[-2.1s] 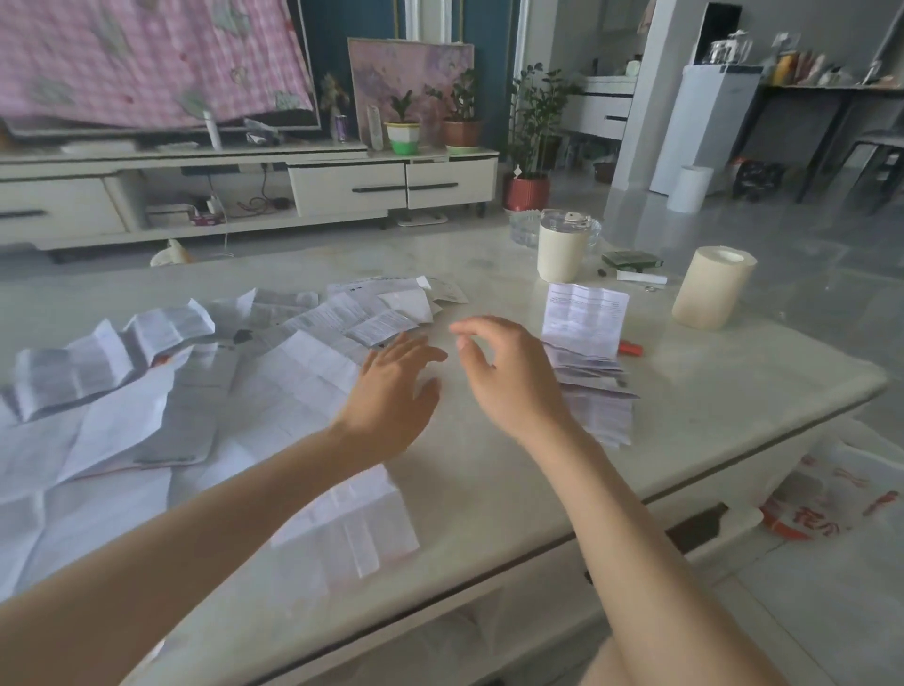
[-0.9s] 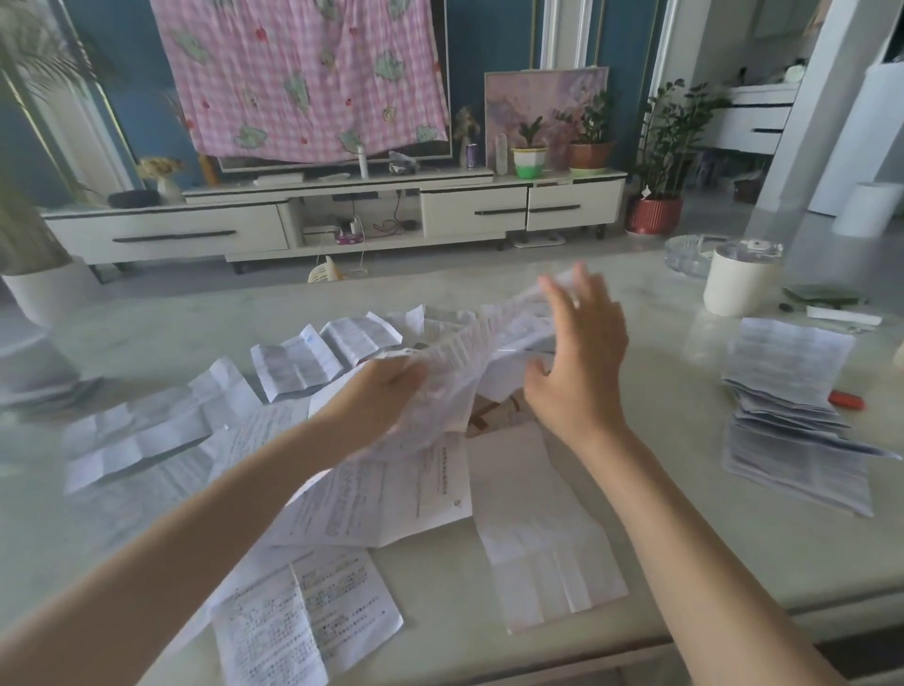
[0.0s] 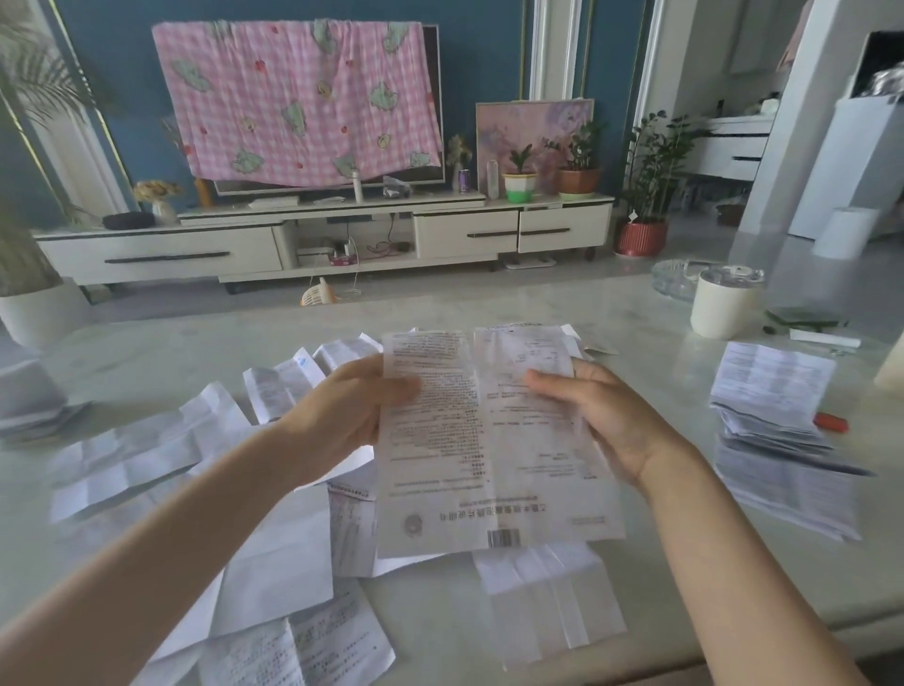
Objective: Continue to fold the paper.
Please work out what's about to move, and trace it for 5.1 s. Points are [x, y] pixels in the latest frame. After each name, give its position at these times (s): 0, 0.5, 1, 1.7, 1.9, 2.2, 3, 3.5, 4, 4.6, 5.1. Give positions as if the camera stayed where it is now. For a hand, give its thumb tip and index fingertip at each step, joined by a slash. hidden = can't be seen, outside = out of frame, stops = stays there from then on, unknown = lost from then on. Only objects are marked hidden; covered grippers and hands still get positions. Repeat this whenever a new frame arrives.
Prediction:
large printed leaflet with barcode: [487, 438] [484, 453] [493, 518] [482, 450] [456, 453] [432, 457] [428, 471] [418, 470] [407, 493] [414, 452] [411, 456]
left hand: [418, 388]/[445, 376] [416, 348]/[434, 383] [489, 453]/[489, 438] [421, 444]/[423, 440] [396, 446]/[398, 446] [381, 451]/[389, 452] [381, 467]/[383, 465] [364, 480]/[380, 470] [392, 487]/[400, 487] [414, 462]/[426, 475] [383, 459]/[403, 483]
right hand: [522, 370]/[502, 370] [560, 415]/[554, 413] [499, 466]/[499, 459] [505, 419]/[513, 406] [480, 425]/[484, 415] [463, 432]/[463, 425] [475, 429]/[471, 435] [470, 483]/[449, 464] [498, 467]/[446, 479] [428, 428]/[450, 463] [442, 463]/[418, 452]

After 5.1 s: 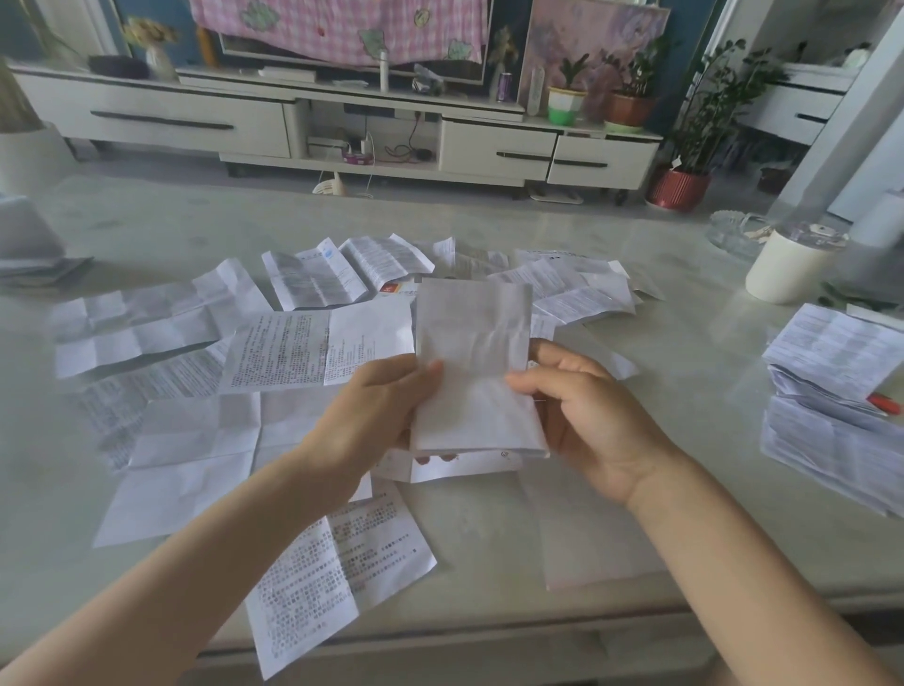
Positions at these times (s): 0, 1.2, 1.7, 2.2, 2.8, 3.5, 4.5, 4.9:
large printed leaflet with barcode: [476, 368] [469, 387] [534, 390] [719, 375] [809, 448] [801, 454] [850, 409] [850, 409]
left hand: [441, 367]/[460, 395] [490, 421]/[492, 413] [507, 315]/[502, 371] [712, 301]/[701, 350] [792, 428]/[762, 422] [795, 442]/[809, 414] [671, 377]/[664, 323] [534, 414]/[507, 358]
right hand: [503, 381]/[480, 365] [491, 401]/[489, 421] [568, 325]/[570, 373] [757, 383]/[754, 387] [872, 460]/[880, 450] [798, 471]/[823, 422] [738, 345]/[712, 319] [620, 352]/[598, 334]

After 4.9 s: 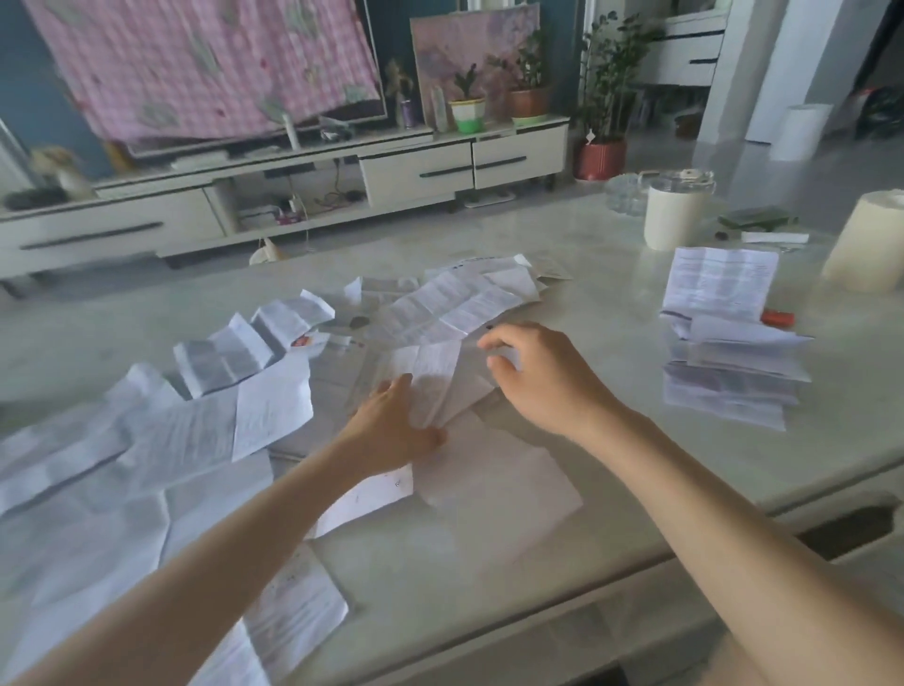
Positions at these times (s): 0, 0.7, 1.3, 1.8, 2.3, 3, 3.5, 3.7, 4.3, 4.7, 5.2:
small densely printed leaflet: [417, 379] [348, 295] [353, 397] [315, 414] [304, 468] [312, 419] [315, 441] [314, 445] [316, 475] [297, 473] [292, 460]
left hand: [445, 428]/[415, 381] [334, 310]/[355, 293] [344, 389]/[363, 399] [294, 415]/[323, 422] [279, 420]/[332, 438] [313, 444]/[346, 438] [323, 442]/[344, 444] [316, 444]/[336, 443] [294, 456]/[331, 438] [308, 434]/[335, 465] [283, 408]/[311, 434]
right hand: [496, 350]/[477, 337] [405, 313]/[406, 318] [393, 375]/[384, 350] [359, 409]/[352, 390] [403, 426]/[353, 453] [366, 422]/[373, 410] [347, 417]/[341, 417] [350, 422]/[330, 430] [403, 458]/[368, 485] [353, 400]/[329, 415] [335, 408]/[335, 431]

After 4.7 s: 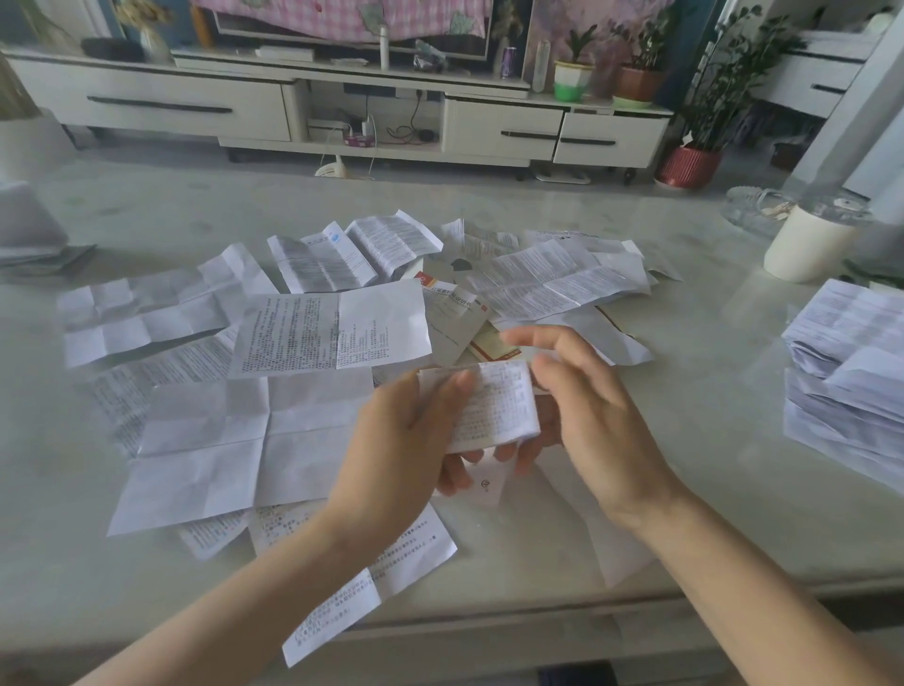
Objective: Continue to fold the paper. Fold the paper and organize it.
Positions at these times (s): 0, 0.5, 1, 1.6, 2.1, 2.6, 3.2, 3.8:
small densely printed leaflet: [483, 405] [486, 390] [698, 350] outside [851, 425] [860, 447] [894, 405] [883, 422]
left hand: [468, 367]/[493, 407] [465, 334]/[484, 369] [645, 290]/[677, 354] outside [838, 419]/[782, 365] [850, 462]/[821, 408] [902, 415]/outside [863, 342]/[868, 360]
right hand: [520, 345]/[490, 354] [506, 349]/[499, 372] [732, 299]/[710, 321] outside [881, 426]/outside [861, 461]/[882, 414] [874, 426]/[896, 361] [887, 417]/[886, 395]

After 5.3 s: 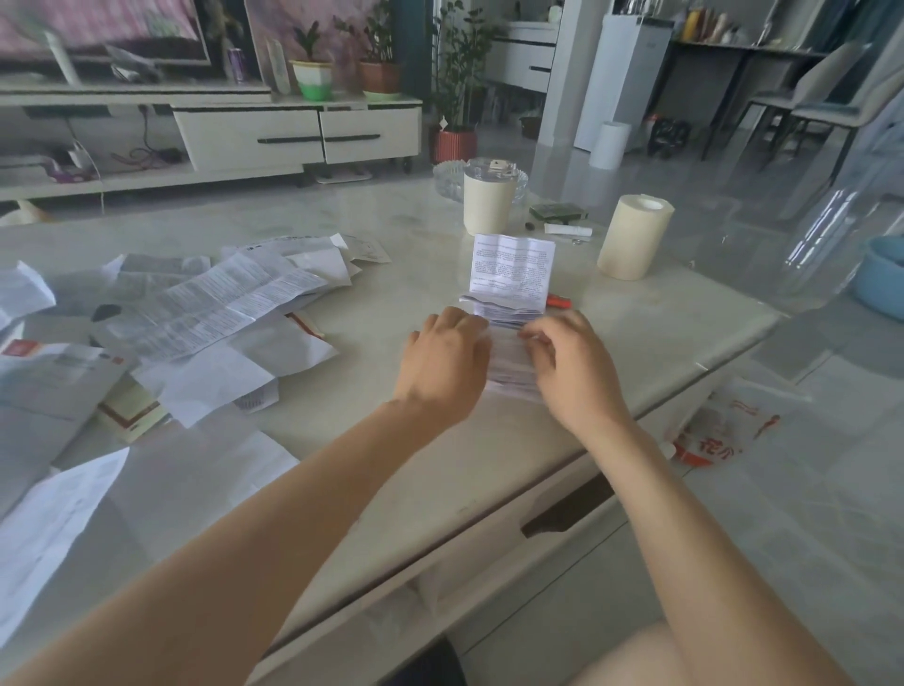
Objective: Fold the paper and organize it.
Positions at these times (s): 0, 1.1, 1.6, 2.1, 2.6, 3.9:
small densely printed leaflet: [508, 354] [518, 309] stops
white leaflet with bold heading: [233, 369] [199, 379] [111, 298] [141, 254] [20, 409] outside
left hand: [480, 333]/[484, 317] [72, 400]/[116, 372] [105, 366]/[60, 267] [58, 209]/[89, 230] outside/[38, 395] outside
right hand: [534, 342]/[522, 333] [262, 390]/[247, 394] [259, 283]/[211, 271] [240, 243]/[325, 189] [124, 349]/[129, 339] outside

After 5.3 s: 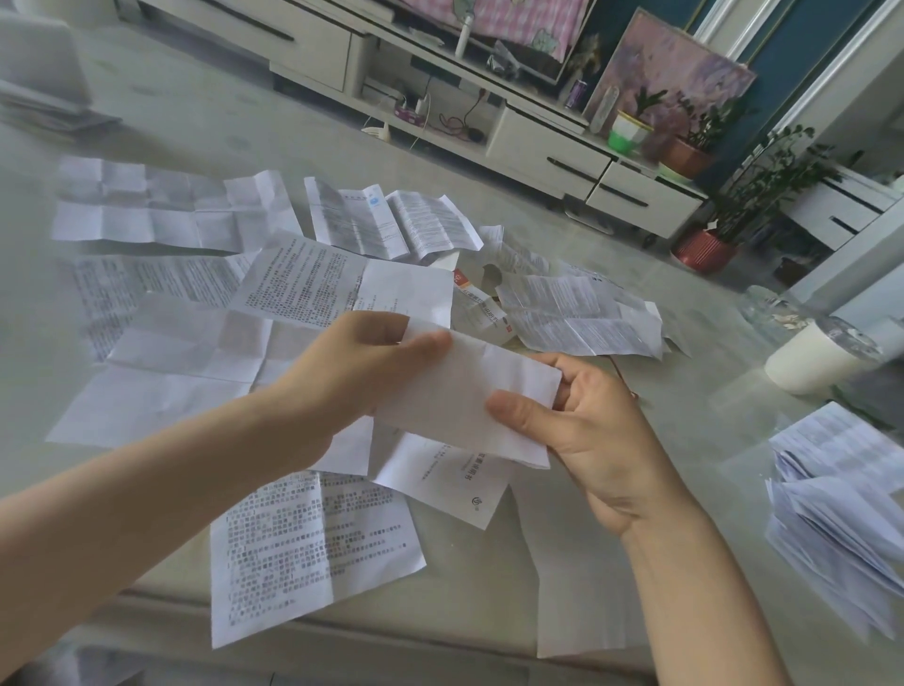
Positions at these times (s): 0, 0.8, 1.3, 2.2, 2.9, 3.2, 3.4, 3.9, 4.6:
white leaflet with bold heading: [466, 393] [459, 402] [488, 360] [471, 379] [743, 432] outside outside [856, 543] [823, 544]
left hand: [459, 335]/[454, 361] [446, 313]/[460, 345] [458, 347]/[473, 364] [461, 372]/[466, 367] [709, 394]/[729, 423] outside outside/[892, 493] [837, 553]/[789, 553] [801, 491]/[776, 487]
right hand: [490, 408]/[491, 376] [519, 399]/[527, 401] [515, 369]/[504, 374] [487, 372]/[486, 360] [775, 445]/[797, 467] outside outside [899, 588]/[889, 589] [858, 581]/[853, 590]

